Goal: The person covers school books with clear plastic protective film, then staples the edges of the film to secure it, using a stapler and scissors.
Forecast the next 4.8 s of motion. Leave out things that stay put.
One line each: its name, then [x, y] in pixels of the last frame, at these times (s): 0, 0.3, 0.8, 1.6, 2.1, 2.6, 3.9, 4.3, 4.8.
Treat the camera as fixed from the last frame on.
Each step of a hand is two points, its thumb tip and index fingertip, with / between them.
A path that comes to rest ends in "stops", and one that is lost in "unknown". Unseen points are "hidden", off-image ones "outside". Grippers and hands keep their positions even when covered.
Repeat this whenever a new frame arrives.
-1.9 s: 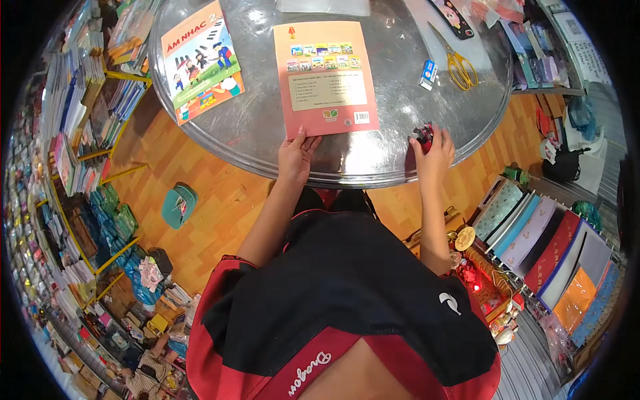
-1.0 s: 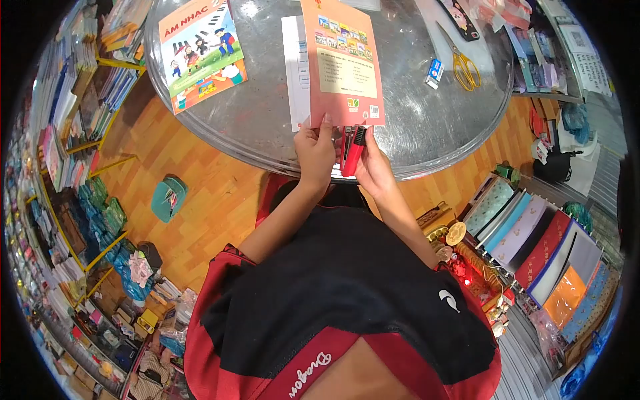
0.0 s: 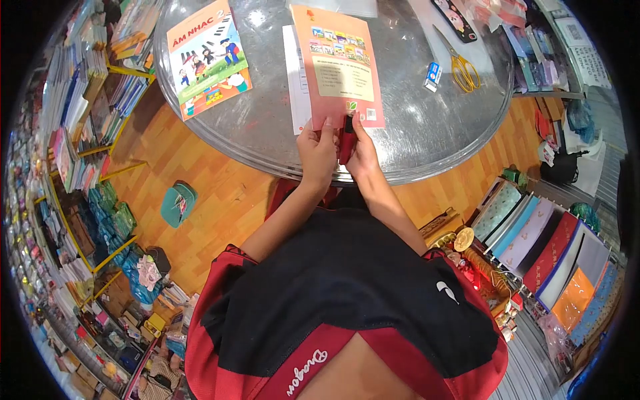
pink school book in clear plastic cover: [336, 70] [335, 71] [333, 76] [344, 75] [393, 59] [390, 49] [400, 54] stops
red stapler: [347, 141] [363, 161] [416, 118] [427, 132] stops
left hand: [329, 119]/[334, 115] [308, 116]/[314, 111] [290, 121]/[297, 117] [361, 109]/[364, 91] [366, 113]/[372, 90] [384, 112]/[383, 86] [384, 103]/[397, 87] [389, 108]/[402, 91] [391, 111]/[401, 96]
right hand: [358, 114]/[341, 118] [359, 135]/[347, 138] [408, 118]/[424, 109] [383, 125]/[385, 119] [413, 97]/[406, 90] [402, 91]/[401, 77] [416, 93]/[412, 90] [420, 96]/[416, 104] [437, 98]/[435, 88]

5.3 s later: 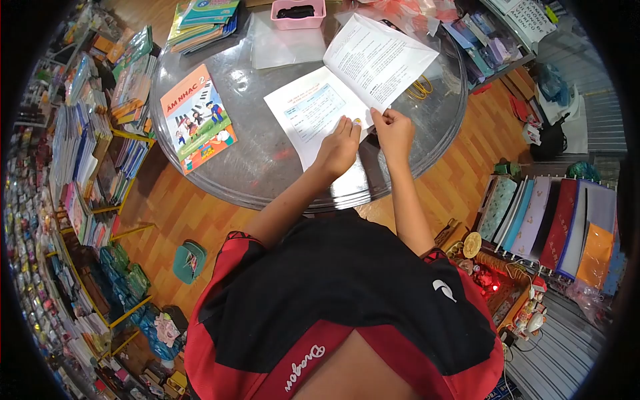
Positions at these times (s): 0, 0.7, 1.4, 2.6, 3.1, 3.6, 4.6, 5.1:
pink school book in clear plastic cover: [345, 88] [325, 121] [324, 113] [318, 114] [316, 115] [322, 110] [303, 125] [303, 124]
left hand: [350, 139]/[355, 124] [308, 160]/[315, 158] [329, 155]/[325, 140] [346, 136]/[324, 129] [353, 133]/[318, 127] [351, 136]/[306, 114] [330, 166]/[333, 160] [320, 159]/[318, 142]
right hand: [376, 112]/[380, 118] [379, 148]/[380, 129] [348, 158]/[343, 145] [359, 145]/[361, 140] [361, 143]/[363, 138] [365, 147]/[364, 142] [342, 159]/[340, 170] [349, 159]/[358, 145]

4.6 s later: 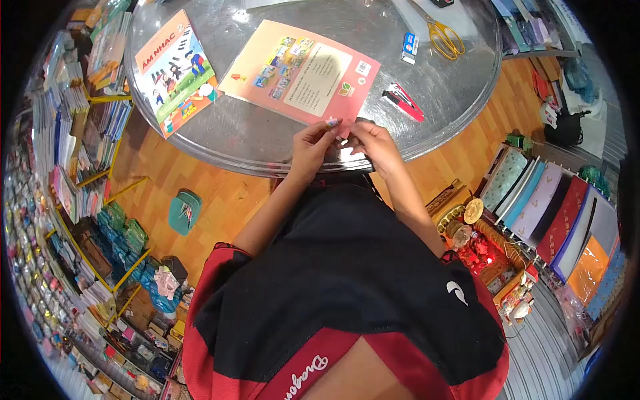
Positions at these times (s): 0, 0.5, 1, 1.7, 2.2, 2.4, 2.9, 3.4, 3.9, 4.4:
pink school book in clear plastic cover: [302, 77] [303, 76] [299, 74] [296, 74] [295, 76] [296, 76] [301, 81] [310, 77] [305, 61] [314, 71]
red stapler: [404, 102] [404, 102] [393, 116] [355, 143] [351, 147] [351, 148] [415, 122] [417, 103] [417, 112] [417, 112]
left hand: [334, 129]/[338, 121] [322, 120]/[320, 98] [323, 115]/[323, 94] [322, 118]/[323, 96] [324, 119]/[324, 97] [323, 120]/[323, 99] [326, 114]/[316, 93] [353, 68]/[341, 45] [265, 48]/[249, 41] [277, 132]/[269, 126]
right hand: [350, 123]/[347, 135] [358, 122]/[371, 105] [396, 102]/[393, 101] [359, 126]/[348, 121] [353, 121]/[343, 123] [352, 119]/[342, 124] [401, 120]/[415, 117] [407, 102]/[422, 98] [343, 89]/[348, 85] [349, 128]/[348, 126]

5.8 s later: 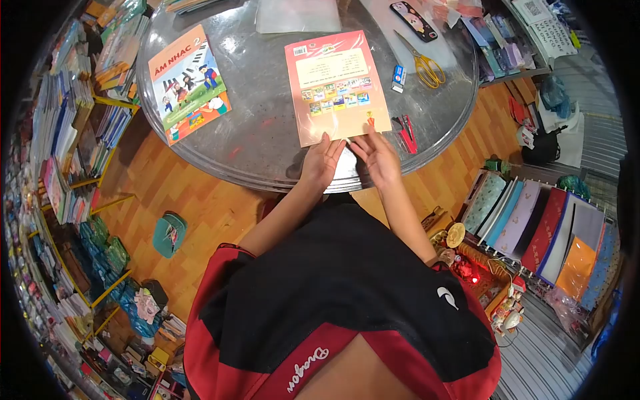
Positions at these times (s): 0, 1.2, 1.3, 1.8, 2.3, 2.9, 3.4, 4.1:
red stapler: [406, 134] [405, 124] [401, 146] [344, 155] [343, 153] [362, 160] [412, 127] [412, 127]
left hand: [324, 133]/[331, 130] [325, 132]/[335, 128] [326, 130]/[335, 127] [331, 136]/[338, 130] [330, 134]/[339, 130] [330, 133]/[333, 126] [321, 130]/[326, 128] [302, 148]/[290, 142]
right hand: [373, 127]/[364, 124] [397, 120]/[409, 120] [401, 122]/[407, 129] [335, 138]/[340, 138] [333, 132]/[337, 130] [348, 152]/[353, 142] [391, 118]/[408, 97] [323, 131]/[319, 125]

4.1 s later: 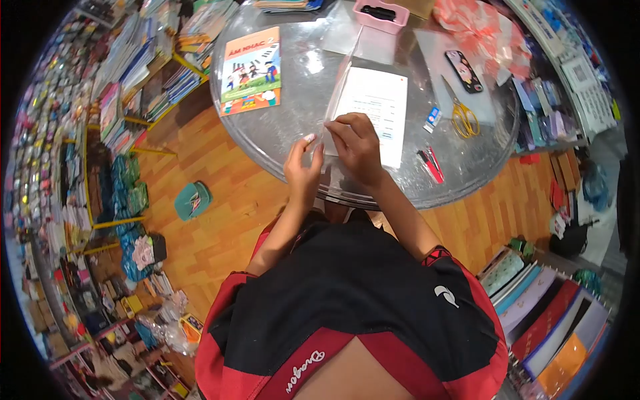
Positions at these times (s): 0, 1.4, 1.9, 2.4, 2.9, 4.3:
pink school book in clear plastic cover: [362, 112] [301, 97] [298, 100] [302, 100] [301, 100] [282, 102]
left hand: [318, 146]/[310, 138] [267, 133]/[252, 120] [263, 132]/[238, 117] [261, 132]/[239, 117] [266, 134]/[242, 114] [256, 129]/[242, 123]
right hand: [334, 133]/[331, 125] [268, 127]/[267, 126] [290, 131]/[284, 141] [286, 133]/[276, 136] [281, 134]/[274, 134] [259, 123]/[257, 124]

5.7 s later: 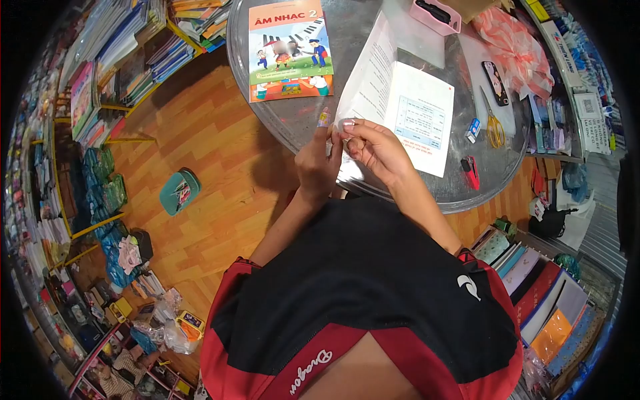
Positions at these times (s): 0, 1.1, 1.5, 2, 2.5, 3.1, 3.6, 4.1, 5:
pink school book in clear plastic cover: [394, 108] [396, 106] [401, 107] [411, 111] [447, 121] [429, 126] stops
red stapler: [471, 173] [471, 173] [471, 173] [471, 173] [471, 173] [471, 173] [471, 173] [469, 165] [451, 187]
left hand: [338, 134]/[325, 116] [330, 128]/[294, 102] [336, 131]/[305, 90] [360, 140]/[327, 93] [444, 176]/[443, 141] [431, 174]/[432, 174] [432, 176]/[427, 170] [434, 176]/[427, 170] [440, 177]/[430, 168]
right hand: [350, 126]/[344, 125] [351, 131]/[338, 122] [353, 136]/[341, 125] [370, 150]/[375, 130] [437, 174]/[442, 171] [446, 176]/[444, 185] [444, 178]/[442, 184] [474, 166]/[483, 159] [457, 172]/[450, 173]

